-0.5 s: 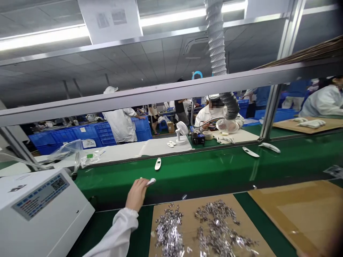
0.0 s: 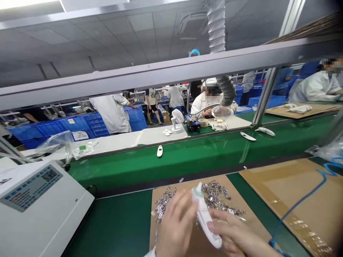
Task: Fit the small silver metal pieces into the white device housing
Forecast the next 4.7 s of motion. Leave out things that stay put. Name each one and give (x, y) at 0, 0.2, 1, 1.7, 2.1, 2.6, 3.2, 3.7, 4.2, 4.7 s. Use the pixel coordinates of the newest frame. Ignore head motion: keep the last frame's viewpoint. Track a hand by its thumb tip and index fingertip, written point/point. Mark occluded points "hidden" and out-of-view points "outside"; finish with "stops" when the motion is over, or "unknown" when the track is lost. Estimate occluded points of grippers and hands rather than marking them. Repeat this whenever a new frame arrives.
white device housing: (206, 217) (200, 219) (193, 251) outside outside outside outside outside outside outside
small silver metal piece: hidden hidden (230, 192) (195, 243) (195, 247) (192, 245) (194, 249) (194, 249) hidden hidden
small silver metal piece: hidden hidden hidden hidden hidden hidden (179, 192) (189, 194) (195, 228) (196, 238)
left hand: (191, 216)/(197, 202) (179, 206)/(182, 195) (188, 219)/(199, 220) (185, 223)/(200, 233) (185, 222)/(199, 230) (185, 223)/(199, 231) (185, 223)/(200, 244) (184, 223)/(201, 246) (192, 228)/(194, 225) (195, 234)/(187, 218)

